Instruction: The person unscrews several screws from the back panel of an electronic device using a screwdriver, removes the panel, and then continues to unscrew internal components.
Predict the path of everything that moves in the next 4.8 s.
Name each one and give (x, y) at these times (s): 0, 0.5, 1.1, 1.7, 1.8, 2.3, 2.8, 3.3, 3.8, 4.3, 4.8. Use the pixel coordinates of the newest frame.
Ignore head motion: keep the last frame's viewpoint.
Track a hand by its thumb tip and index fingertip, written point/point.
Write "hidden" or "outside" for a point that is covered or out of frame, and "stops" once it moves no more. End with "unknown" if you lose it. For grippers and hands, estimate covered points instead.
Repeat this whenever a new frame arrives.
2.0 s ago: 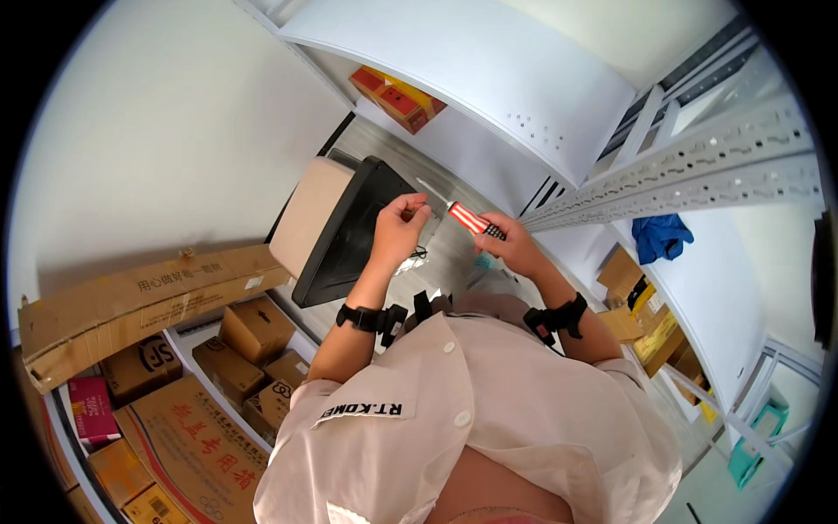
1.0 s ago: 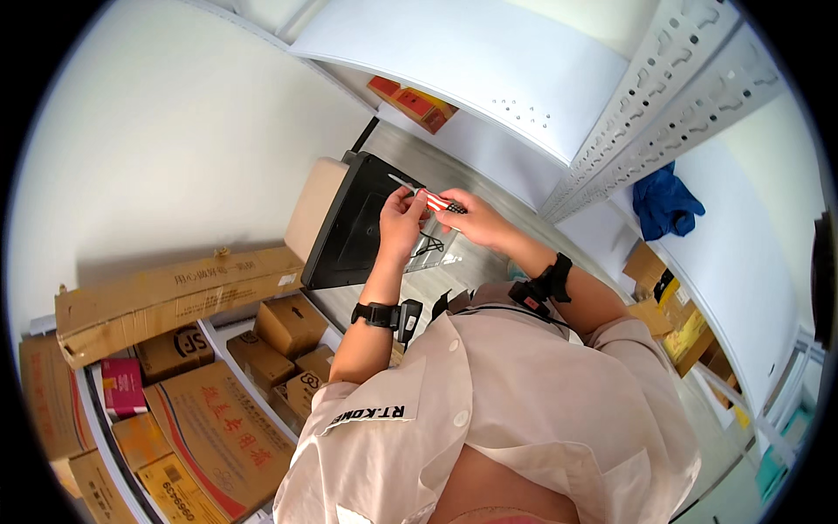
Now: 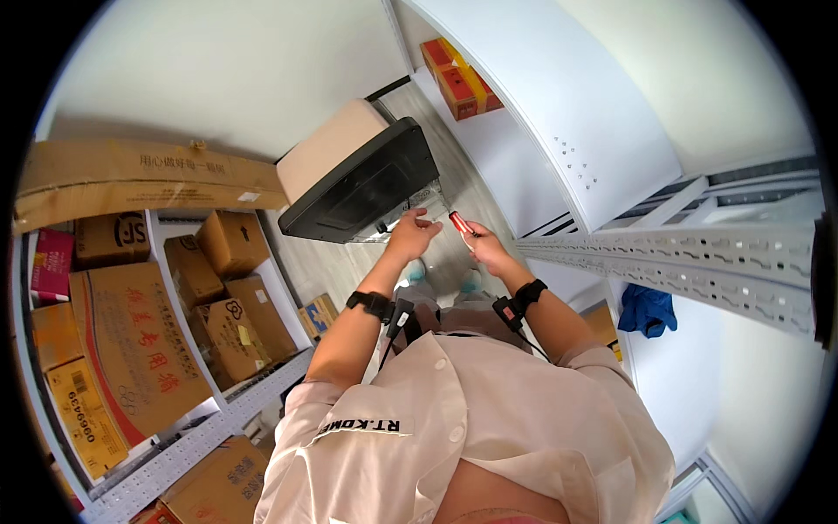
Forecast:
screwdriver with red and white striped handle: (458, 221) (456, 217) (461, 217) (461, 218) (460, 218) (459, 218) (461, 217) (460, 217) (457, 216) (450, 214) (447, 208)
left hand: (440, 224)/(424, 214) (467, 215)/(458, 222) (468, 209)/(459, 215) (466, 209)/(457, 212) (466, 209)/(457, 212) (466, 206)/(456, 210) (466, 207)/(456, 211) (467, 206)/(457, 210) (462, 208)/(454, 211) (456, 208)/(445, 211) (448, 203)/(441, 205)
right hand: (463, 234)/(461, 227) (461, 223)/(456, 226) (471, 222)/(467, 222) (470, 221)/(465, 223) (470, 220)/(464, 223) (472, 220)/(463, 224) (463, 222)/(469, 220) (463, 221)/(465, 221) (460, 223)/(463, 218) (456, 219)/(454, 219) (450, 215)/(450, 216)

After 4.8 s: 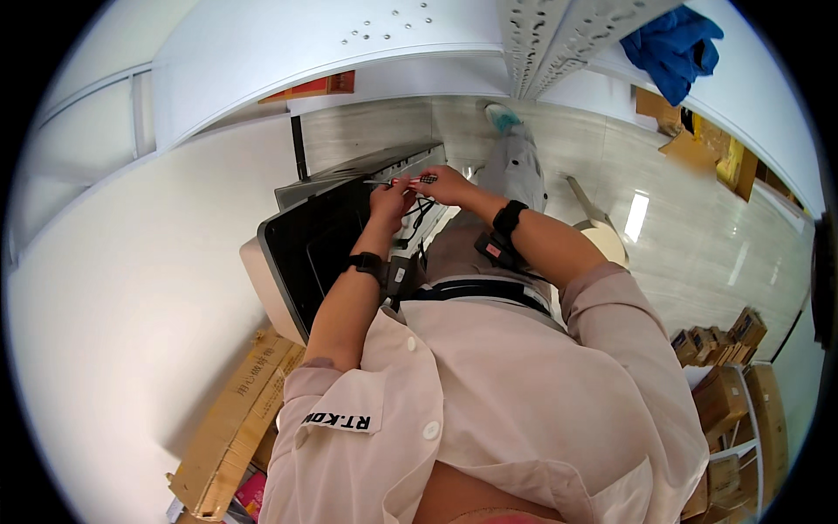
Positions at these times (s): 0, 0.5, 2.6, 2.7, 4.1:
screwdriver with red and white striped handle: (409, 181) (406, 181) (428, 171) stops
left hand: (404, 176)/(405, 182) (400, 175)/(400, 182) (412, 164)/(424, 170) (413, 165)/(424, 170) (423, 166)/(425, 168)
right hand: (413, 187)/(420, 181) (412, 190)/(414, 177) (434, 178)/(437, 163) (432, 177)/(436, 165) (429, 169)/(437, 166)

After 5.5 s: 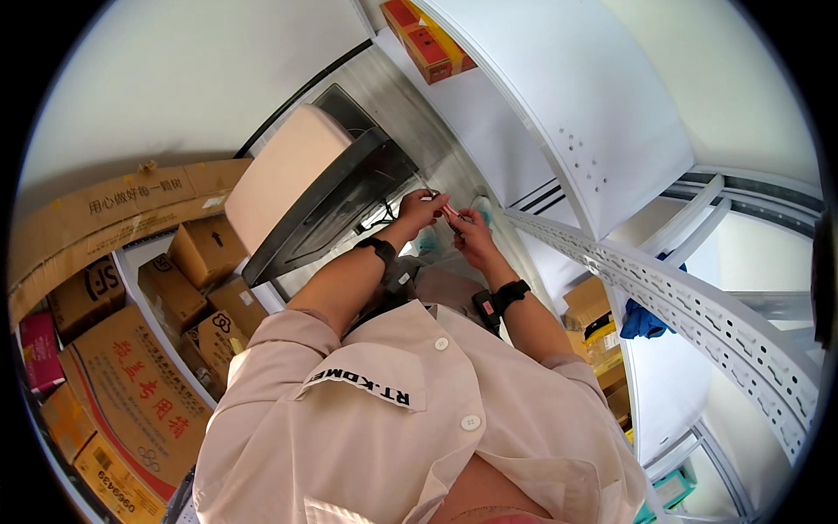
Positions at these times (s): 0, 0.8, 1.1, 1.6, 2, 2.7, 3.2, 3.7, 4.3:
screwdriver with red and white striped handle: (445, 208) (441, 209) (444, 211) (463, 215) (519, 219) (568, 243) (565, 235) (557, 254) (561, 259)
small silver screw: hidden hidden hidden (433, 174) (507, 171) (561, 186) (532, 131) (562, 151) (561, 148)
left hand: (445, 197)/(440, 198) (410, 177)/(423, 178) (411, 178)/(423, 179) (438, 167)/(441, 169) (508, 165)/(509, 164) (562, 185)/(559, 184) (539, 140)/(537, 142) (562, 158)/(559, 150) (561, 157)/(556, 146)
right hand: (456, 214)/(456, 213) (454, 215)/(450, 219) (456, 217)/(451, 221) (478, 224)/(471, 222) (530, 235)/(522, 229) (586, 259)/(568, 260) (586, 246)/(567, 252) (576, 263)/(563, 266) (576, 270)/(564, 271)

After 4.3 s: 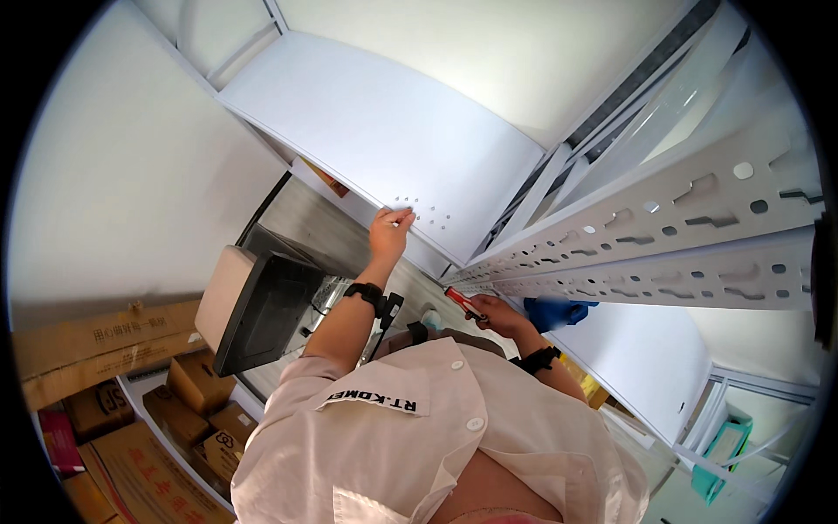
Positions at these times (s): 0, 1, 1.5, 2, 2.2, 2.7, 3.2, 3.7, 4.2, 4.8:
screwdriver with red and white striped handle: (456, 296) (407, 305) (344, 340) (331, 340) (333, 336) (332, 331) (330, 331) (328, 332) (327, 330) (344, 343)
left hand: (413, 217)/(408, 210) (346, 280)/(331, 279) (326, 327)/(316, 325) (323, 333)/(314, 324) (326, 327)/(317, 320) (325, 325)/(316, 319) (324, 325)/(313, 317) (324, 326)/(313, 318) (323, 328)/(310, 317) (338, 334)/(339, 337)
right hand: (472, 299)/(465, 305) (420, 308)/(420, 313) (356, 345)/(358, 345) (342, 346)/(341, 347) (342, 341)/(340, 343) (343, 336)/(339, 337) (341, 336)/(337, 336) (335, 347)/(337, 334) (333, 337)/(334, 332) (353, 350)/(352, 349)

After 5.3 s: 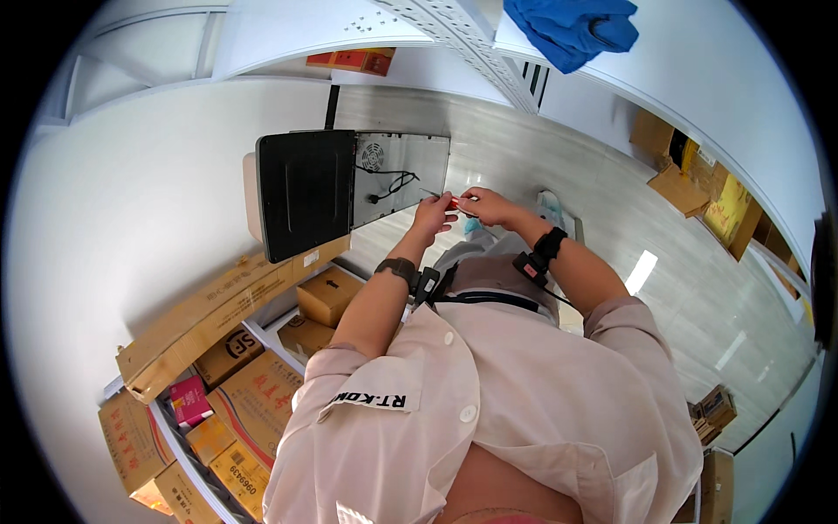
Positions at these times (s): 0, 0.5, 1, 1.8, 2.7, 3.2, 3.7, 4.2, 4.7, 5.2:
screwdriver with red and white striped handle: (452, 202) (425, 216) (385, 238) (376, 234) (379, 238) (380, 240) (380, 238) (379, 234) (382, 238) (385, 239)
left hand: (448, 192)/(452, 201) (420, 211)/(422, 217) (381, 235)/(384, 237) (377, 232)/(375, 234) (378, 234)/(376, 235) (379, 236)/(375, 238) (378, 233)/(376, 237) (375, 227)/(380, 232) (379, 229)/(382, 231) (383, 234)/(387, 236)
right hand: (457, 200)/(459, 202) (427, 220)/(430, 217) (391, 238)/(395, 237) (389, 231)/(388, 233) (391, 234)/(388, 240) (393, 237)/(388, 243) (390, 233)/(388, 238) (385, 239)/(387, 231) (386, 236)/(390, 235) (387, 251)/(396, 239)

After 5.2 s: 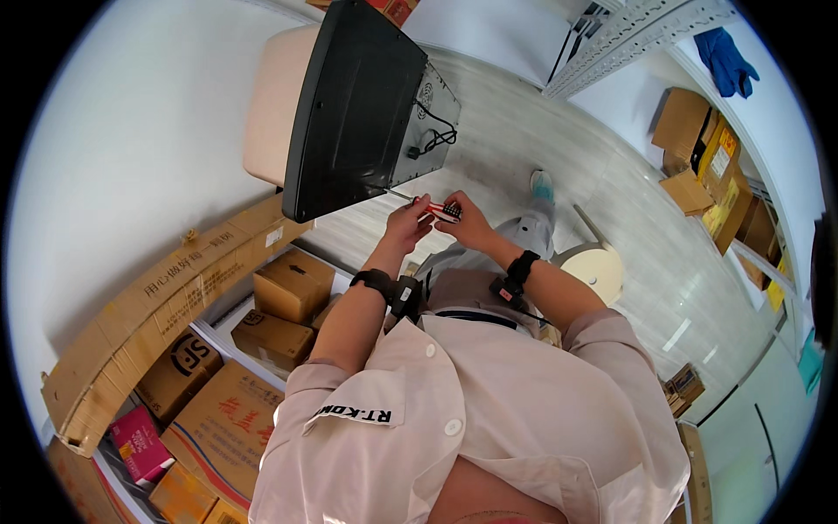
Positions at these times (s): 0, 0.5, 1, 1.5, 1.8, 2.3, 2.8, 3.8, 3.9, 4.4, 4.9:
left hand: (426, 199)/(424, 202) (415, 195)/(420, 201) (410, 191)/(416, 194) (411, 189)/(419, 193) (410, 195)/(411, 190) (421, 194)/(422, 197) (398, 191)/(404, 190) (401, 191)/(399, 188) (399, 191)/(399, 188) (388, 190)/(397, 186) (390, 187)/(397, 184)
right hand: (437, 221)/(448, 206) (435, 206)/(437, 208) (439, 196)/(434, 206) (436, 197)/(436, 198) (436, 208)/(437, 210) (443, 198)/(443, 196) (439, 209)/(442, 208) (451, 201)/(446, 210) (451, 200)/(446, 209) (453, 203)/(450, 203) (459, 210)/(454, 211)

